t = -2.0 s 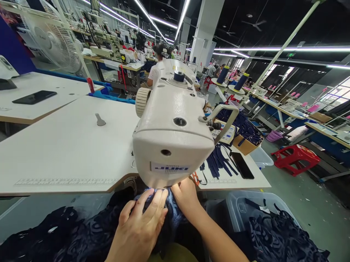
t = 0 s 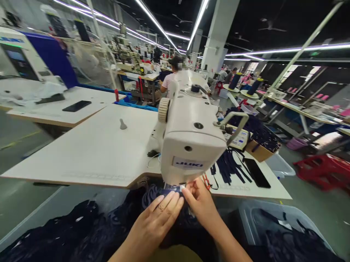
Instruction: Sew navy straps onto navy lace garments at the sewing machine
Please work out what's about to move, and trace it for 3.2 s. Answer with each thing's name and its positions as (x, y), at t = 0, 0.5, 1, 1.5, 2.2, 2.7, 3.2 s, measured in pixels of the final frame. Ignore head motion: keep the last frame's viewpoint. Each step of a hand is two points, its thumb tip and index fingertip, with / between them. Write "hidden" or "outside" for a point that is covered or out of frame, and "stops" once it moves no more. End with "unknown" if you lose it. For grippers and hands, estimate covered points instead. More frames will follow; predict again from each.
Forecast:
navy lace garment: (171, 204) (181, 198) stops
left hand: (169, 214)/(182, 202) (166, 209)/(181, 196) (168, 205)/(182, 193) (168, 205)/(185, 193) (166, 205)/(185, 192) (168, 207)/(185, 193) (167, 208)/(180, 192)
right hand: (190, 191)/(192, 186) (194, 193)/(190, 185) (192, 190)/(187, 186) (191, 187)/(187, 190) (191, 186)/(188, 191) (191, 186)/(190, 193) (190, 186)/(186, 192)

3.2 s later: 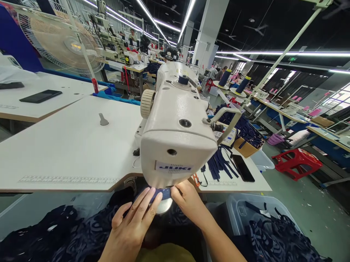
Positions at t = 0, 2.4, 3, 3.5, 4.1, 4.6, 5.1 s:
navy lace garment: (162, 202) (153, 238) (159, 234) (161, 234) (167, 235) (167, 231) (159, 228)
left hand: (145, 216)/(161, 196) (81, 195)/(90, 193) (153, 227)/(160, 214) (149, 227)/(161, 212) (159, 228)/(163, 215) (159, 231)/(161, 220) (150, 224)/(152, 218)
right hand: (173, 186)/(169, 193) (194, 200)/(191, 198) (167, 214)/(163, 210) (168, 212)/(164, 208) (171, 216)/(163, 213) (173, 223)/(169, 211) (168, 222)/(165, 224)

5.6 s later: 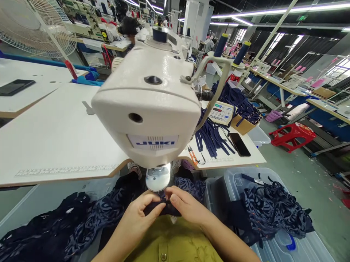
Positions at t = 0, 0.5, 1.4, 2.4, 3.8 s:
navy lace garment: (165, 202) (163, 199) (164, 201) (160, 182) (167, 201)
left hand: (165, 204)/(162, 206) (165, 209)/(167, 204) (166, 206)/(167, 206) (141, 203)/(165, 188) (162, 203)/(167, 191)
right hand: (168, 200)/(158, 200) (169, 203)/(170, 201) (169, 198)/(170, 198) (168, 168)/(168, 169) (167, 196)/(169, 195)

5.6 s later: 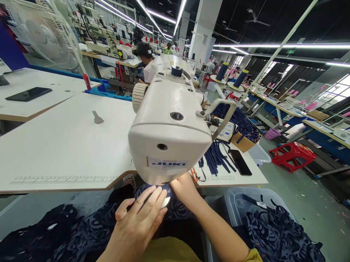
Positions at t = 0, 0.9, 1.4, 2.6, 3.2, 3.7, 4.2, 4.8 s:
navy lace garment: (167, 200) (162, 197) (164, 199) (170, 225) (126, 243) (107, 227) (92, 231) (92, 231)
navy lace garment: hidden hidden hidden hidden hidden (179, 206) (182, 211) (164, 228)
left hand: (162, 212)/(167, 193) (164, 206)/(169, 192) (162, 208)/(166, 193) (155, 213)/(155, 202) (92, 233)/(91, 233) (107, 218)/(108, 214) (154, 199)/(155, 205) (164, 225)/(167, 205)

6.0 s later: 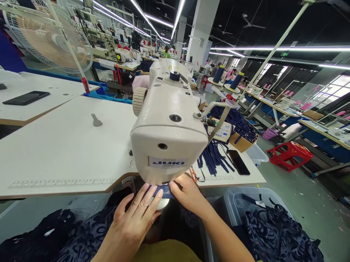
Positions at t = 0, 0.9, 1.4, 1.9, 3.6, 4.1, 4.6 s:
navy lace garment: (168, 198) (167, 197) (171, 201) (169, 218) (168, 214) hidden hidden
navy strap: hidden hidden hidden hidden hidden (213, 157) (217, 164)
left hand: (154, 207)/(162, 192) (159, 209)/(159, 190) (158, 207)/(160, 190) (131, 214)/(136, 210) (141, 218)/(159, 200) unknown
right hand: (171, 183)/(166, 186) (170, 181)/(168, 187) (177, 190)/(177, 191) (185, 195)/(183, 199) (173, 180)/(171, 180) (211, 162)/(211, 161) (217, 163)/(215, 167)

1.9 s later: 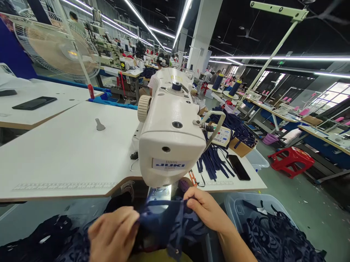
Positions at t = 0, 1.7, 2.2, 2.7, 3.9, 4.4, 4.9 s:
navy lace garment: (170, 222) (169, 218) hidden hidden (159, 204) (162, 201) (168, 206)
navy strap: hidden hidden (213, 162) (217, 169) (181, 179) (178, 183) (173, 187)
left hand: (132, 217)/(137, 213) (141, 221)/(160, 203) unknown
right hand: (185, 199)/(183, 203) (174, 184)/(172, 183) (211, 167)/(211, 166) (217, 167)/(215, 172) (171, 187)/(171, 182) (171, 187)/(171, 183) (172, 179)/(169, 180)

